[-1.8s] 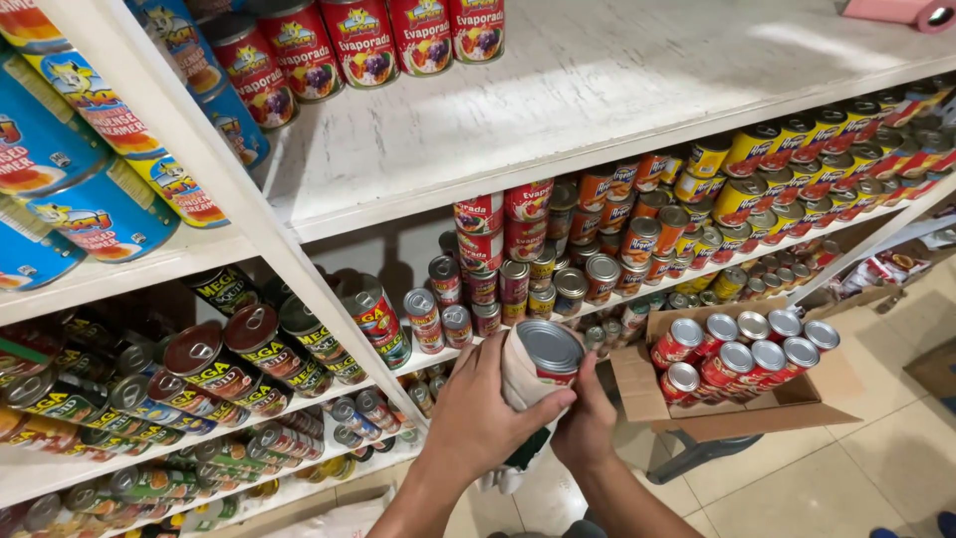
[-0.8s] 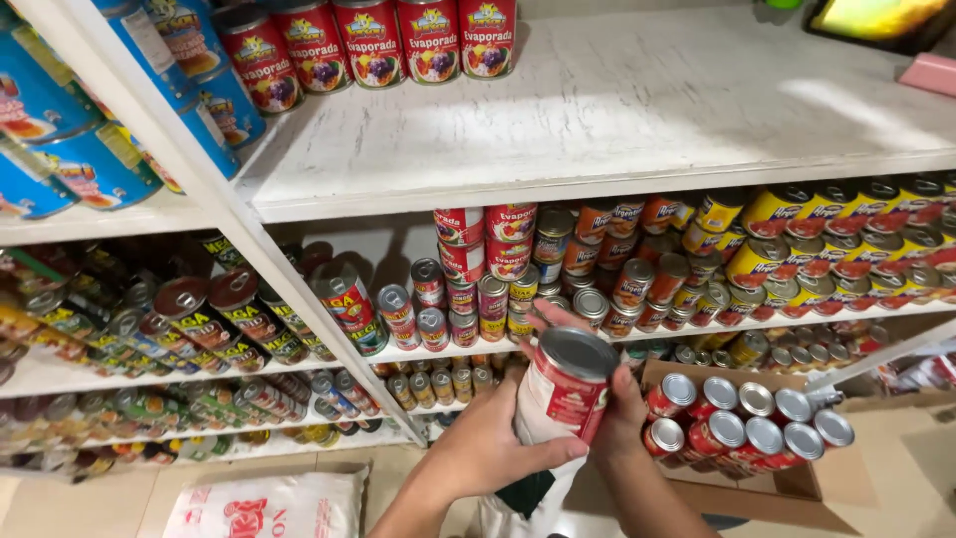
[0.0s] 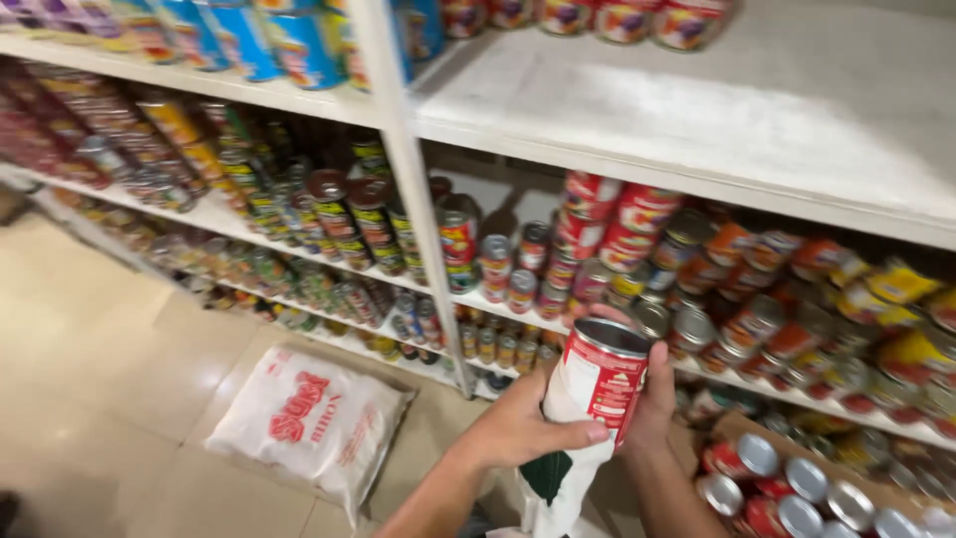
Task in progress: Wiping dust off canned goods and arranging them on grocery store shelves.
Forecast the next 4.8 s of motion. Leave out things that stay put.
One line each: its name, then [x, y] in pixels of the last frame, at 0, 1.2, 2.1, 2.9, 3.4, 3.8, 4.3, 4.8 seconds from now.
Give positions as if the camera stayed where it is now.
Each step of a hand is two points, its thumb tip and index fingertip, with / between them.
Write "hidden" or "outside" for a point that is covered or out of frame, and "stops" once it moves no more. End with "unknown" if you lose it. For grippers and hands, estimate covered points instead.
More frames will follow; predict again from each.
red evaporated milk can: [600, 381] [575, 342] [638, 369] [445, 394] [403, 386] [454, 396] [555, 460] [694, 464]
white cloth with dark green patch: [560, 448] [538, 386] [616, 421] [421, 405] [364, 390] [425, 448] [515, 508] [684, 490]
left hand: [594, 437]/[599, 384] [565, 353]/[563, 300] [592, 349]/[612, 359] [409, 346]/[444, 353] [354, 371]/[351, 339] [406, 428]/[401, 399] [492, 486]/[485, 433] [697, 520]/[663, 438]
right hand: [659, 345]/[598, 317] [594, 361]/[592, 336] [638, 374]/[632, 357] [446, 380]/[456, 358] [413, 374]/[411, 354] [474, 376]/[466, 356] [564, 435]/[552, 388] [708, 426]/[664, 407]

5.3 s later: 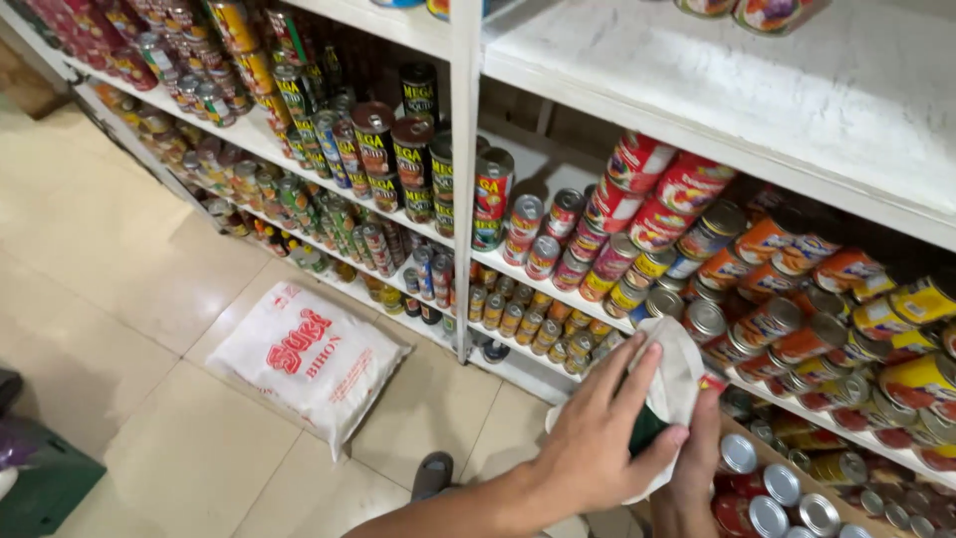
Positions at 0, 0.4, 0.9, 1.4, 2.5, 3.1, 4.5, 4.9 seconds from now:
red evaporated milk can: [693, 398] [624, 332] [566, 321] [597, 348] [610, 352] [599, 313] [576, 296] [640, 323]
white cloth with dark green patch: [663, 392] [562, 333] [506, 347] [565, 322] [578, 375] [558, 339] [510, 289] [584, 300]
left hand: [678, 429]/[652, 343] [570, 334]/[576, 271] [521, 291]/[552, 276] [570, 291]/[595, 283] [582, 376]/[551, 313] [572, 360]/[537, 299] [522, 282]/[537, 230] [598, 340]/[589, 259]
right hand: [715, 398]/[679, 365] [630, 353]/[632, 319] [568, 334]/[607, 288] [587, 371]/[618, 335] [631, 352]/[598, 319] [628, 315]/[602, 294] [643, 334]/[626, 300] [711, 352]/[681, 312]

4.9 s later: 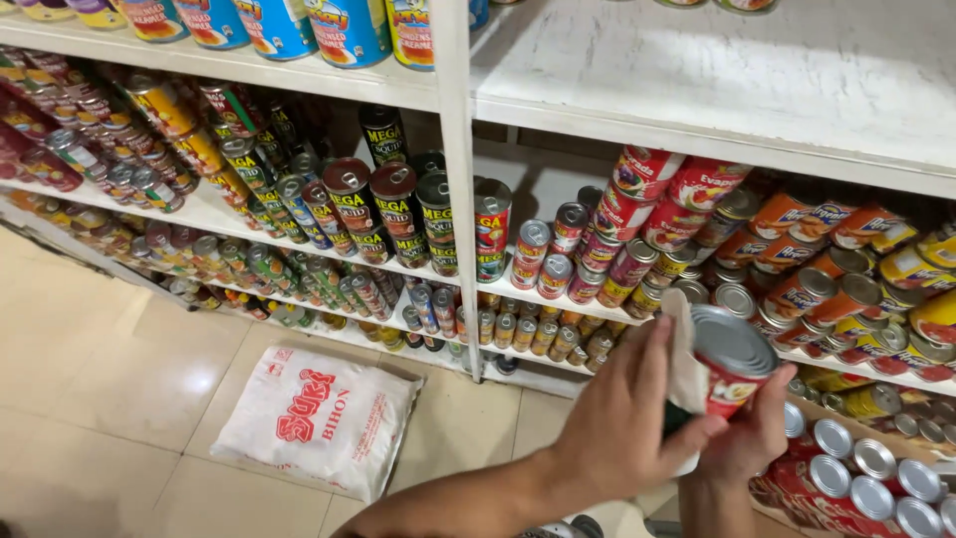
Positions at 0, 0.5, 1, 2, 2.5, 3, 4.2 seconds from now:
red evaporated milk can: [723, 368] [748, 414] [756, 410] [625, 341] [599, 310] [666, 310] [870, 383]
white cloth with dark green patch: [681, 374] [719, 418] [759, 452] [582, 362] [537, 343] [606, 343] [891, 422]
left hand: [716, 421]/[669, 323] [717, 386]/[720, 322] [769, 459]/[727, 404] [576, 355]/[570, 307] [520, 299]/[545, 294] [616, 355]/[611, 323] [910, 453]/[930, 430]
right hand: [789, 373]/[742, 333] [799, 386]/[744, 354] [778, 373]/[721, 356] [618, 367]/[617, 307] [592, 330]/[626, 273] [755, 300]/[684, 285] outside/[882, 361]

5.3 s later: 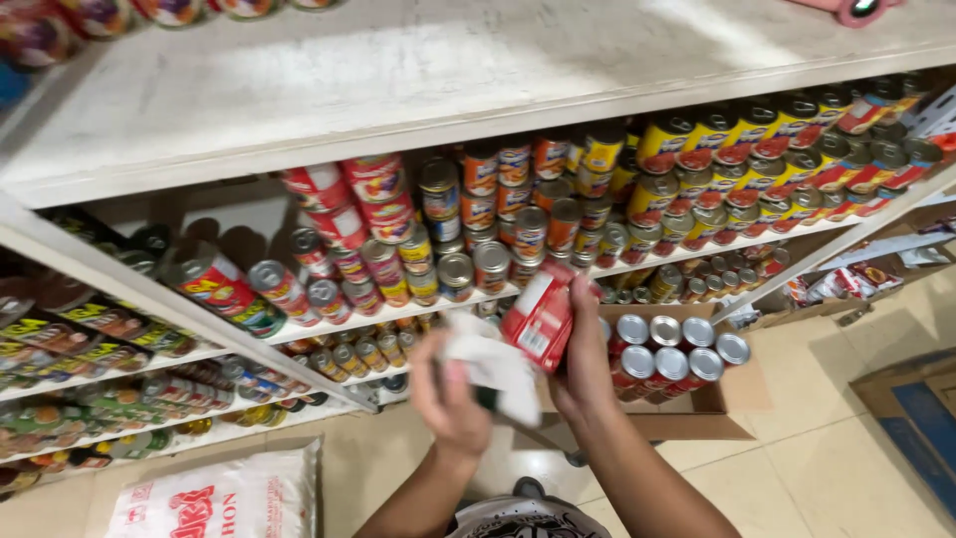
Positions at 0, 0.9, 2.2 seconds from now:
red evaporated milk can: [544, 315] [381, 479] [349, 467]
white cloth with dark green patch: [490, 369] [291, 438] [263, 423]
left hand: [461, 360]/[456, 329] [245, 476]/[301, 430] [222, 481]/[267, 404]
right hand: [575, 289]/[548, 286] [373, 431]/[372, 398] [338, 467]/[349, 408]

